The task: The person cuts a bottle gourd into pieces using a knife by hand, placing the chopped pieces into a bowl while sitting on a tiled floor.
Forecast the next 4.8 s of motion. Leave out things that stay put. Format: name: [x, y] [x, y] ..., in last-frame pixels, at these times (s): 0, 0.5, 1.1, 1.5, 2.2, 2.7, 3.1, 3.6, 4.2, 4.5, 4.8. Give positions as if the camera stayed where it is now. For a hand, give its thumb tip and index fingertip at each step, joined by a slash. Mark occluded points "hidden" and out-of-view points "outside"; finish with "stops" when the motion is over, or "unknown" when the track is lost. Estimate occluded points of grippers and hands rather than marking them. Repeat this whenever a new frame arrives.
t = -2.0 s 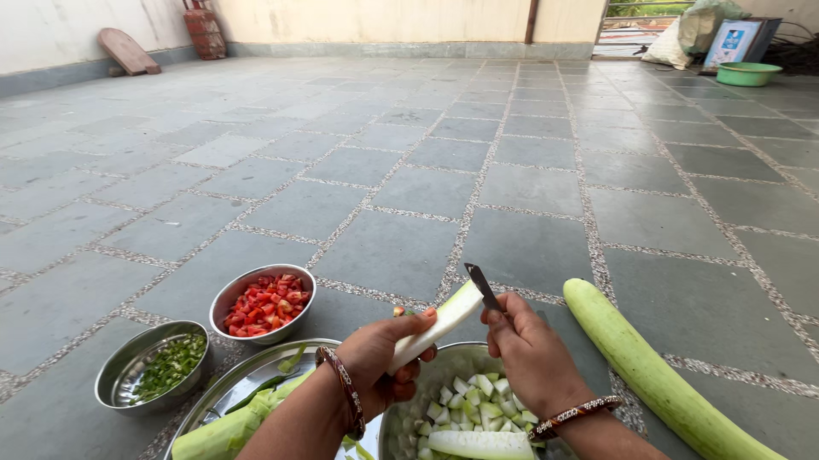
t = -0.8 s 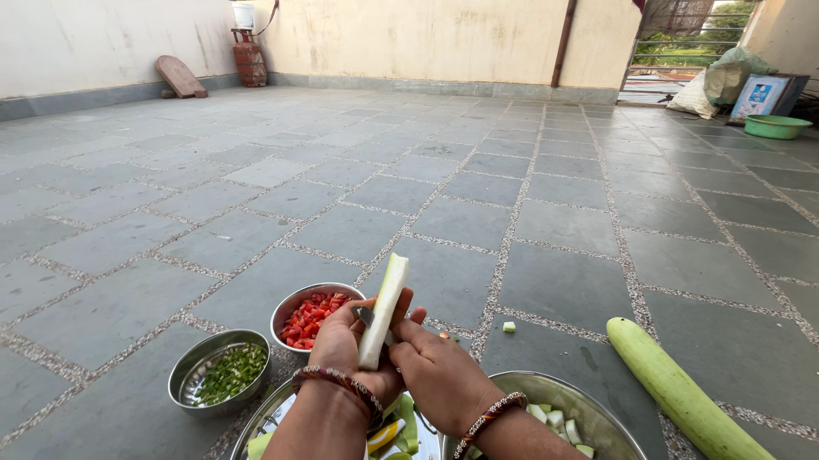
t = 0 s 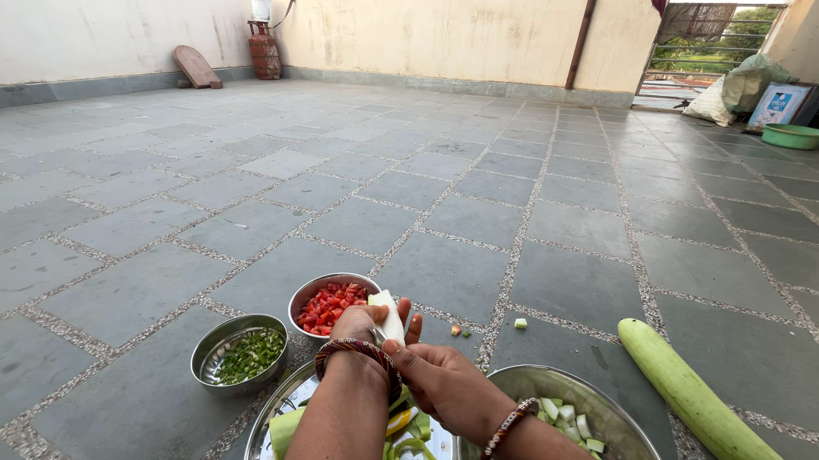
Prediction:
small knife with yellow handle: [381, 337] [456, 324] [538, 333] [586, 361] [561, 358] [562, 356] [568, 358] [565, 357] [561, 361] [570, 357] [581, 354]
long peeled bottle gourd wedge: [385, 316] [395, 304] [475, 338] [544, 373] [547, 381] [543, 384] [538, 385] [538, 389] [538, 391] [551, 394] [552, 385]
left hand: [389, 306]/[387, 299] [404, 315]/[398, 295] [476, 328]/[478, 338] [552, 346]/[546, 381] [557, 356]/[553, 366] [554, 361]/[548, 355] [540, 365]/[542, 372] [553, 366]/[551, 371] [554, 362]/[554, 375] [506, 342]/[517, 360] [551, 353]/[546, 420]
right hand: [395, 340]/[407, 384] [456, 309]/[461, 356] [546, 348]/[535, 359] [571, 376]/[568, 394] [570, 367]/[543, 409] [563, 372]/[545, 405] [575, 366]/[590, 414] [570, 372]/[549, 400] [563, 373]/[545, 411] [576, 364]/[582, 410] [586, 358]/[585, 404]

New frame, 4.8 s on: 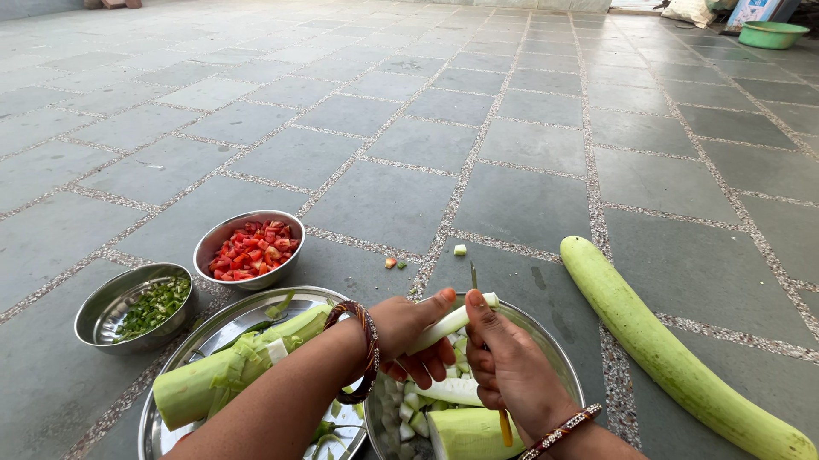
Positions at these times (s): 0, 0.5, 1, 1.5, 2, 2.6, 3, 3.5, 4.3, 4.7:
small knife with yellow handle: [476, 287] [482, 288] [450, 298] [459, 317] [457, 306] [470, 304] [472, 295] [474, 296] [473, 343] [466, 309]
long peeled bottle gourd wedge: [448, 325] [449, 318] [440, 322] [448, 352] [452, 336] [453, 321] [457, 314] stops
left hand: [452, 288]/[446, 360] [448, 289]/[429, 340] [451, 293]/[426, 344] [461, 327]/[449, 367] [460, 316]/[444, 353] [435, 298]/[443, 313] [450, 302]/[464, 310] [437, 302]/[436, 310] [460, 303]/[450, 306] [466, 309]/[466, 319]
right hand: [479, 293]/[480, 343] [486, 298]/[483, 345] [460, 311]/[462, 358] [450, 327]/[453, 366] [456, 319]/[446, 355] [462, 315]/[453, 347] [466, 305]/[456, 340] [465, 305]/[458, 335] [471, 304]/[472, 351] [478, 302]/[477, 353]

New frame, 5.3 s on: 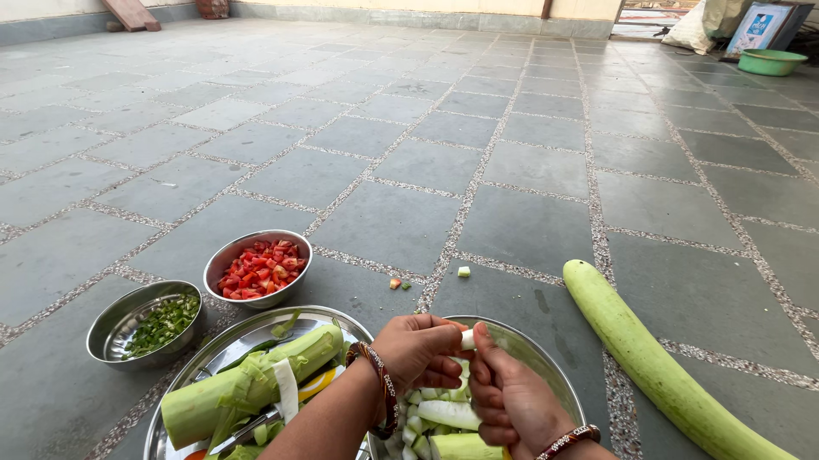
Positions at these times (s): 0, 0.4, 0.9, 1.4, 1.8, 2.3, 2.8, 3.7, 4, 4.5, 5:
small knife with yellow handle: [488, 368] [468, 318] [469, 316] [462, 321] [465, 319] [481, 368] [477, 392] [436, 277] [323, 204] [216, 137] [154, 141]
peeled bottle gourd wedge with seeded face: [449, 414] [449, 414] [449, 414] [449, 414] [449, 414] [449, 414] [449, 415] [412, 307] [302, 281] [151, 230] [140, 237]
left hand: [462, 331]/[464, 335] [462, 324]/[460, 332] [459, 321]/[457, 330] [465, 320]/[459, 338] [468, 321]/[462, 330] [459, 345]/[458, 339] [458, 351]/[452, 344] [411, 276]/[403, 264] [331, 236]/[351, 229] [168, 189]/[210, 180] [145, 197]/[190, 182]
right hand: [485, 323]/[488, 378] [476, 324]/[463, 366] [474, 325]/[460, 366] [478, 325]/[479, 374] [482, 323]/[502, 375] [491, 423]/[499, 397] [473, 438]/[501, 420] [447, 288]/[433, 325] [340, 226]/[323, 266] [237, 153]/[251, 182] [163, 150]/[209, 179]

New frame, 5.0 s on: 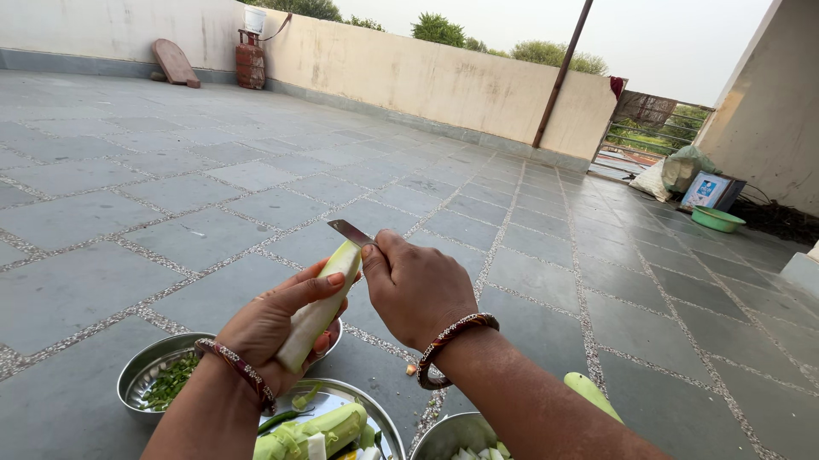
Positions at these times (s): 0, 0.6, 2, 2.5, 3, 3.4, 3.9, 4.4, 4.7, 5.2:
small knife with yellow handle: [358, 238] [367, 244] [358, 342] [341, 341] [340, 373] [399, 345] [519, 333] [573, 374] [592, 378] [548, 386]
peeled bottle gourd wedge with seeded face: [320, 307] [316, 317] [337, 308] [345, 326] [343, 345] [352, 353] [471, 401] [535, 392] [557, 394] [561, 404]
left hand: [335, 276]/[340, 263] [336, 286]/[340, 269] [341, 275]/[344, 269] [266, 285]/[345, 290] [302, 320]/[339, 313] [348, 334]/[345, 318] [480, 357]/[485, 367] [521, 367]/[509, 407] [540, 372]/[534, 405] [534, 377]/[541, 401]
right hand: [370, 247]/[383, 269] [364, 286]/[391, 268] [335, 349]/[363, 352] [346, 368]/[356, 393] [347, 369]/[367, 428] [408, 320]/[427, 383] [497, 348]/[497, 357] [552, 393]/[561, 412] [564, 400]/[583, 418] [552, 408]/[537, 406]

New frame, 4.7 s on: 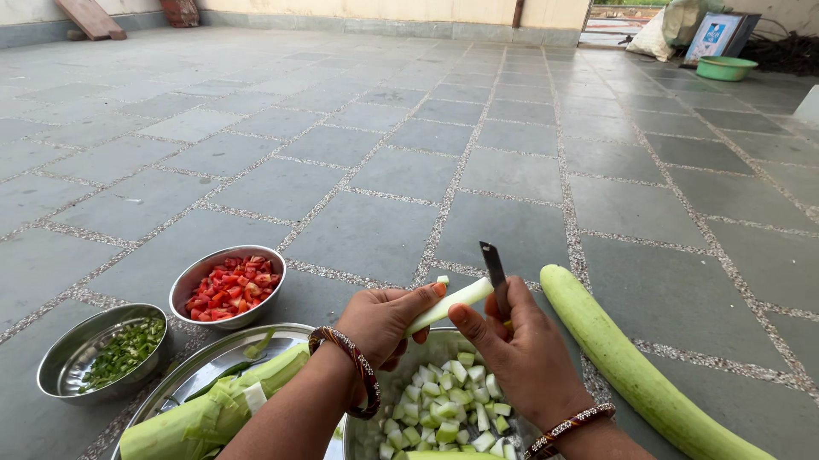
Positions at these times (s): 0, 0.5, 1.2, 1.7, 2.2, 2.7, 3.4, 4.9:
small knife with yellow handle: [496, 279] [454, 296] [417, 330] [400, 356] [474, 329] [462, 358] [433, 344] [450, 336]
peeled bottle gourd wedge with seeded face: [445, 307] [456, 316] [421, 332] [411, 322] [380, 309] [406, 360] [401, 354] [422, 354]
thin pale green bottle gourd strip: hidden hidden hidden hidden hidden hidden [362, 361] [394, 335]
left hand: [438, 283]/[434, 320] [437, 289]/[448, 313] [418, 275]/[442, 301] [388, 283]/[416, 290] [377, 278]/[380, 335] [430, 320]/[408, 370] [415, 336]/[409, 366] [422, 343]/[427, 335]
right hand: [458, 312]/[493, 325] [450, 322]/[450, 319] [398, 421]/[394, 356] [407, 375]/[410, 414] [441, 332]/[454, 357] [438, 353]/[436, 354] [434, 342]/[438, 388] [450, 338]/[456, 387]

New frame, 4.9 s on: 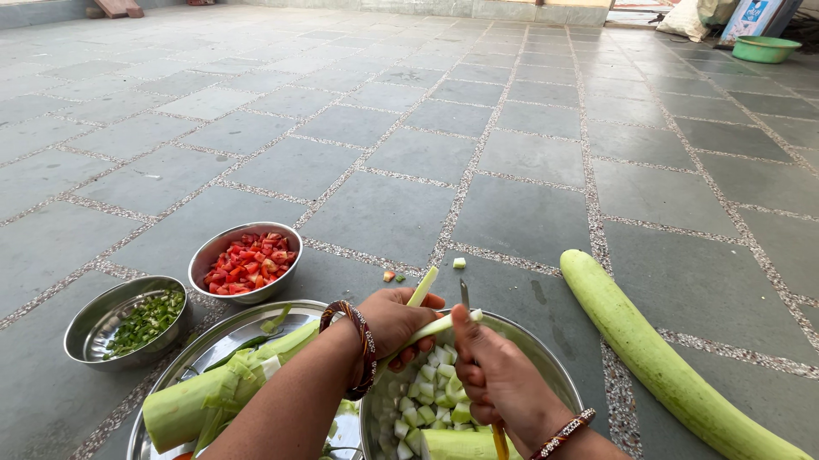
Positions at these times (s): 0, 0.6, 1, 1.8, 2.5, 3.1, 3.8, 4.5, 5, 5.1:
small knife with yellow handle: [467, 307] [459, 302] [457, 304] [499, 320] [472, 301] [480, 303] [471, 301] [461, 298] [480, 325] [482, 325]
peeled bottle gourd wedge with seeded face: [438, 326] [436, 322] [438, 329] [447, 325] [446, 314] [462, 314] [470, 316] [468, 315] hidden hidden
thin pale green bottle gourd strip: [409, 307] [403, 301] [415, 304] [401, 302] [393, 321] [408, 327] [423, 331] [425, 327] [441, 338] [438, 343]
left hand: [438, 315]/[443, 308] [440, 306]/[444, 315] [456, 312]/[458, 318] [445, 306]/[440, 313] [430, 298]/[434, 311] [444, 302]/[444, 315] [449, 313]/[454, 324] [449, 309]/[444, 329] [445, 317]/[442, 319] [446, 324]/[449, 337]
right hand: [467, 308]/[471, 357] [462, 304]/[477, 359] [451, 313]/[442, 352] [466, 314]/[473, 321] [480, 302]/[482, 356] [474, 302]/[446, 343] [467, 303]/[453, 348] [462, 300]/[436, 351] [457, 321]/[457, 339] [460, 320]/[460, 338]

